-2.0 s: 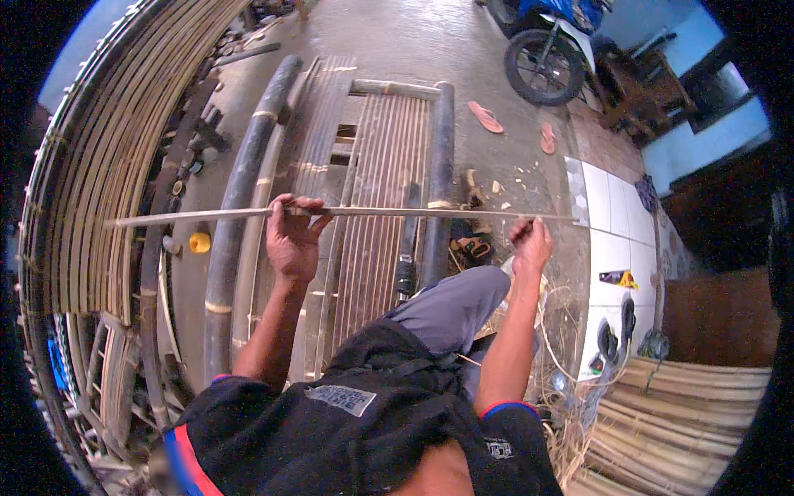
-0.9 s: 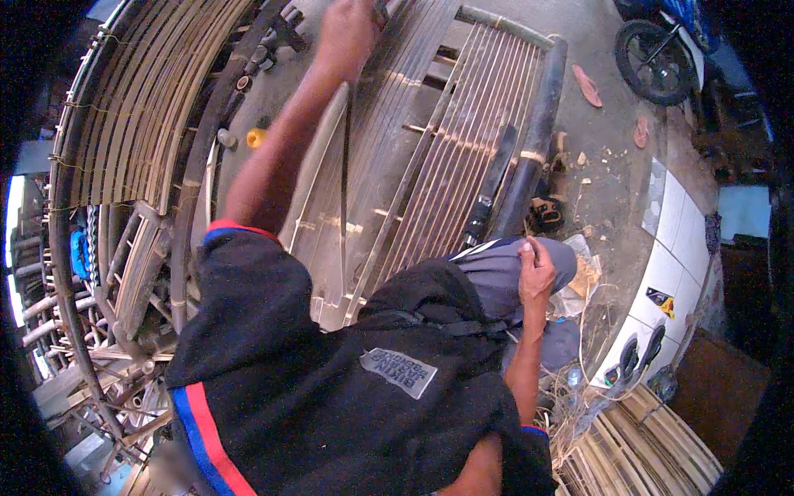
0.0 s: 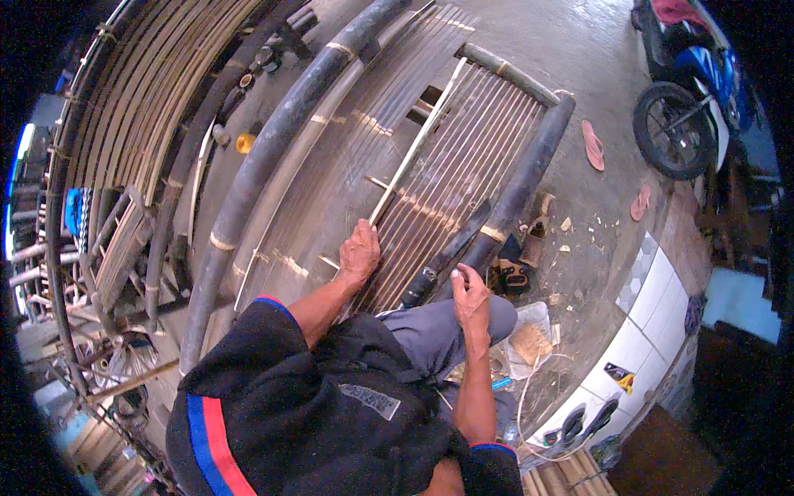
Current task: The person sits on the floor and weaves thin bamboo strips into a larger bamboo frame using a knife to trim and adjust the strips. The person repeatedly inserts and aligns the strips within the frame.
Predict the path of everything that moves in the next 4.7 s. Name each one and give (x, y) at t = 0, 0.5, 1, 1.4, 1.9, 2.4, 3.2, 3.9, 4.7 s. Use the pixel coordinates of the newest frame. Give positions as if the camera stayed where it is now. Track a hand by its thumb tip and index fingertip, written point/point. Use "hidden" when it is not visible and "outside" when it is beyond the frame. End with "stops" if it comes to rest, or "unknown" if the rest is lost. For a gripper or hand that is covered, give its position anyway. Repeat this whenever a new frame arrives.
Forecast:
long thin bamboo strip: (380, 208) (381, 254) (364, 276) (372, 275) (369, 224) (370, 221) (368, 221) (371, 237) (355, 254)
left hand: (375, 230)/(367, 231) (394, 236)/(387, 231) (361, 288)/(352, 302) (362, 293)/(355, 306) (328, 294)/(325, 308) (327, 299)/(323, 315) (330, 290)/(324, 291) (356, 284)/(345, 276) (320, 342)/(306, 349)
right hand: (457, 274)/(462, 267) (397, 235)/(384, 210) (434, 188)/(449, 181) (433, 201)/(451, 194) (392, 162)/(423, 123) (396, 172)/(419, 136) (393, 173)/(408, 143) (402, 193)/(406, 171) (397, 207)/(393, 176)

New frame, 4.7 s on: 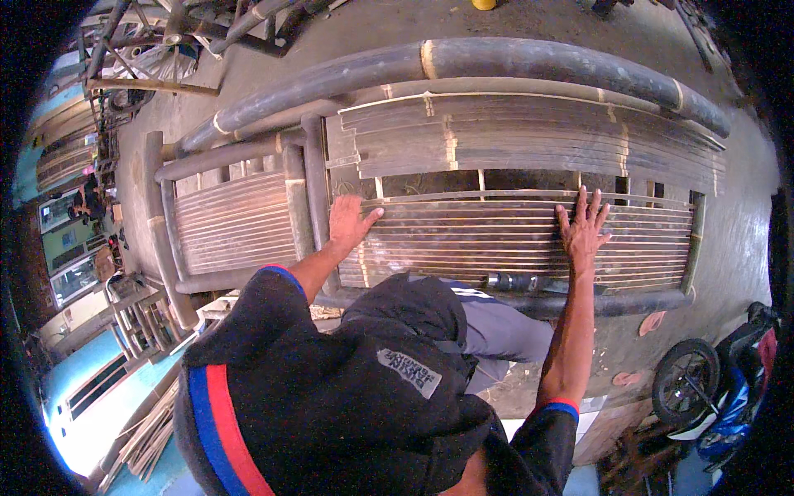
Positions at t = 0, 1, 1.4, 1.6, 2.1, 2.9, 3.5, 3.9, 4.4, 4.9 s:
long thin bamboo strip: (496, 193) (568, 197) (576, 195) (569, 196) (575, 199) (562, 199) (491, 199) (492, 198) (535, 197) (554, 197)
left hand: (382, 214)/(360, 204) (538, 203)/(521, 197) (540, 204)/(522, 196) (539, 210)/(520, 196) (532, 209)/(511, 200) (545, 206)/(524, 200) (444, 222)/(433, 193) (432, 215)/(417, 192) (458, 201)/(451, 184) (523, 211)/(527, 188)
right hand: (560, 208)/(584, 187) (592, 214)/(622, 210) (621, 209)/(650, 206) (654, 206)/(676, 200) (664, 199)/(676, 198) (600, 199)/(612, 197) (583, 199)/(594, 198) (583, 200)/(594, 194) stops

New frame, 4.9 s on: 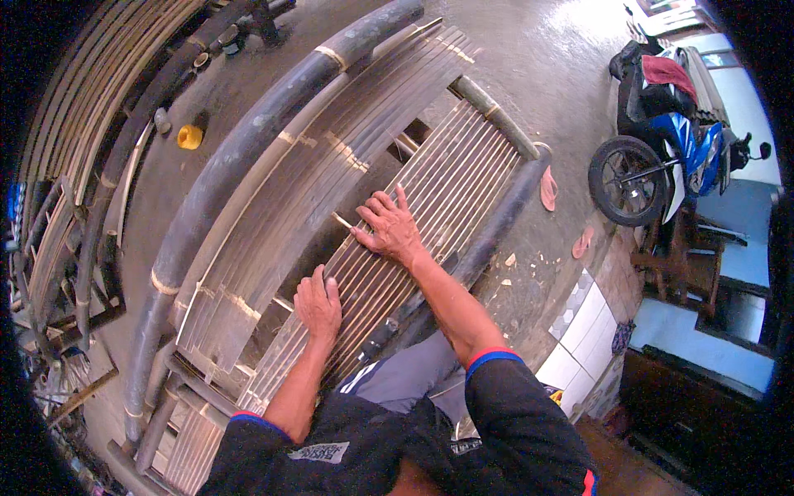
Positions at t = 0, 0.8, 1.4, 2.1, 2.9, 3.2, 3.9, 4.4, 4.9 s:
long thin bamboo strip: (341, 249) (363, 229) (349, 246) (341, 256) (345, 246) (334, 253) (322, 273) (326, 270) (329, 267)
black-handled machete: (399, 317) (399, 317) (399, 317) (399, 317) (399, 317) (420, 316) (316, 335) (340, 306) (336, 303)
left hand: (334, 284)/(318, 266) (335, 279)/(324, 266) (338, 277)/(326, 267) (338, 274)/(325, 267) (320, 275)/(308, 258) (309, 290)/(296, 272) (295, 318)/(289, 318) stops
right hand: (358, 229)/(363, 207) (419, 149)/(428, 138) (396, 174)/(402, 147) (373, 221)/(374, 200) (375, 324)/(401, 291) (404, 319)/(432, 295) (362, 352)/(358, 329) (381, 329)/(381, 307) (384, 320)/(386, 298)

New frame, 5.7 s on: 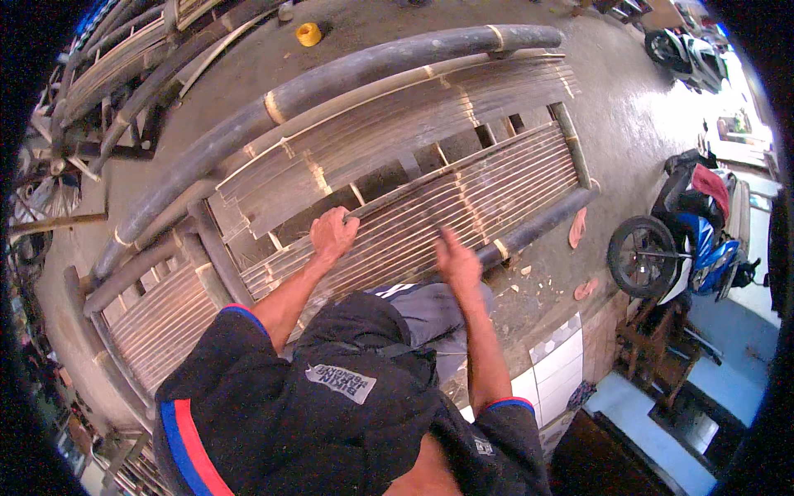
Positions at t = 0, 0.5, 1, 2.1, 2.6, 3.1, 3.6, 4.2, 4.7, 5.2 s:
long thin bamboo strip: (401, 190) (402, 190) (406, 187) (417, 174) (425, 167) (421, 169) (418, 170) (421, 174) (414, 176) (412, 181)
black-handled machete: (428, 208) (418, 211) (433, 208) (478, 221) (509, 187) (512, 177) (474, 190) (543, 197) (494, 221) (490, 206)
left hand: (355, 222)/(347, 217) (348, 217)/(343, 212) (354, 209)/(344, 216) (397, 187)/(394, 177) (397, 179)/(393, 184) (396, 180)/(392, 188) (392, 181)/(390, 188) (394, 201)/(388, 179) (391, 187)/(386, 174) (406, 206)/(393, 184)
right hand: (440, 246)/(448, 230) (436, 251)/(442, 236) (450, 240)/(456, 229) (463, 262)/(473, 251) (494, 217)/(501, 209) (499, 208)/(505, 202) (467, 229)/(473, 220) (520, 226)/(519, 228) (471, 249)/(467, 251) (459, 243)/(458, 247)

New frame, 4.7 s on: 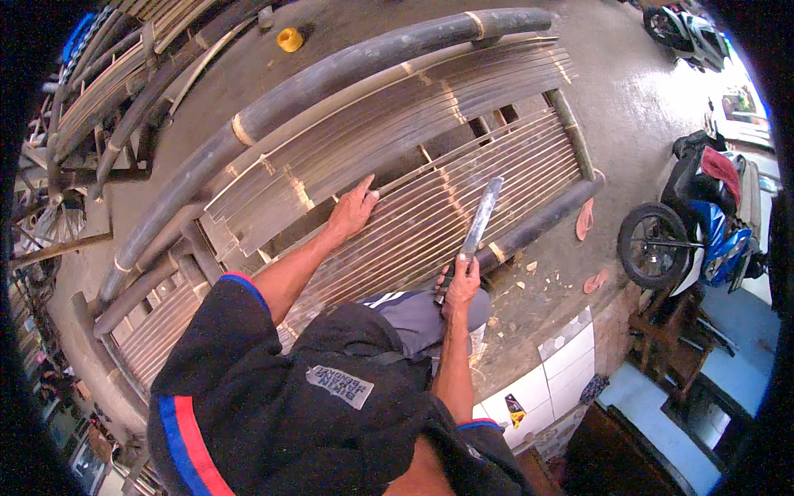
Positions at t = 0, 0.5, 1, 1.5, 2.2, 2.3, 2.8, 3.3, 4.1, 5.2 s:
long thin bamboo strip: (401, 180) (399, 186) (411, 180) (439, 166) (450, 155) (450, 156) (447, 156) (463, 134) (735, 234) (592, 429)
black-handled machete: (476, 232) (471, 226) (466, 223) (502, 263) (506, 295) (505, 296) (497, 309) (498, 305) (537, 363) (461, 383)
left hand: (376, 194)/(372, 180) (393, 213)/(380, 191) (389, 215)/(391, 188) (402, 211)/(409, 176) (457, 172)/(456, 143) (457, 172)/(455, 142) (457, 155)/(455, 146) (456, 142)/(447, 147) unknown
right hand: (464, 254)/(460, 256) (452, 247)/(452, 251) (445, 246)/(444, 252) (468, 275)/(462, 278) (481, 295)/(475, 295) (479, 297)/(474, 296) (469, 311)/(462, 310) (466, 307)/(460, 305) (470, 357)/(484, 354) (421, 379)/(422, 380)

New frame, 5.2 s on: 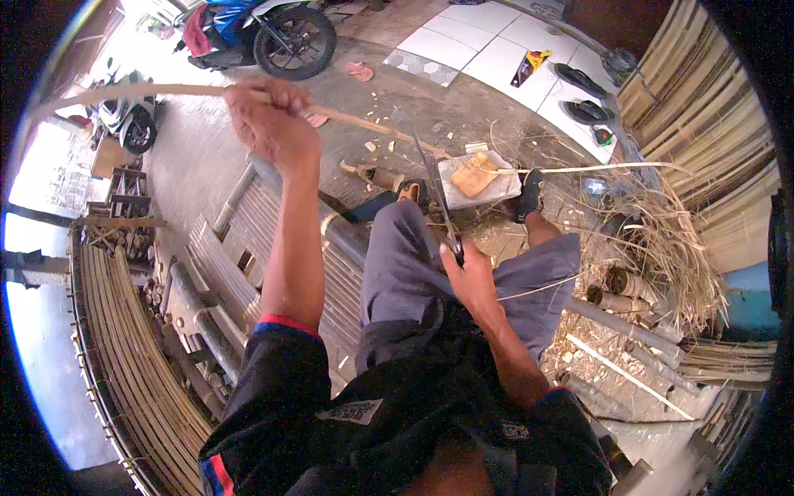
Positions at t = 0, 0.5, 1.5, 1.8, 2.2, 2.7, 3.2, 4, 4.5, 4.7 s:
long thin bamboo strip: (283, 100) (301, 135) (319, 134) (314, 143) (314, 133) (303, 154) (289, 153) (316, 122) (280, 108) (230, 33)
black-handled machete: (440, 201) (415, 195) (407, 182) (417, 195) (454, 197) (415, 201) (417, 192) (410, 184) (469, 190) (483, 173)
left hand: (213, 97)/(260, 91) (204, 145)/(273, 134) (239, 122)/(286, 141) (238, 127)/(281, 141) (233, 127)/(280, 142) (199, 171)/(274, 160) (186, 172)/(255, 163) (247, 118)/(297, 121) (232, 93)/(244, 95) (199, 11)/(202, 8)
right hand: (447, 252)/(457, 244) (413, 218)/(425, 213) (404, 214)/(415, 207) (416, 216)/(429, 212) (439, 221)/(450, 225) (416, 221)/(427, 212) (415, 217)/(426, 214) (419, 200)/(430, 202) (466, 219)/(476, 228) (482, 215)/(491, 217)

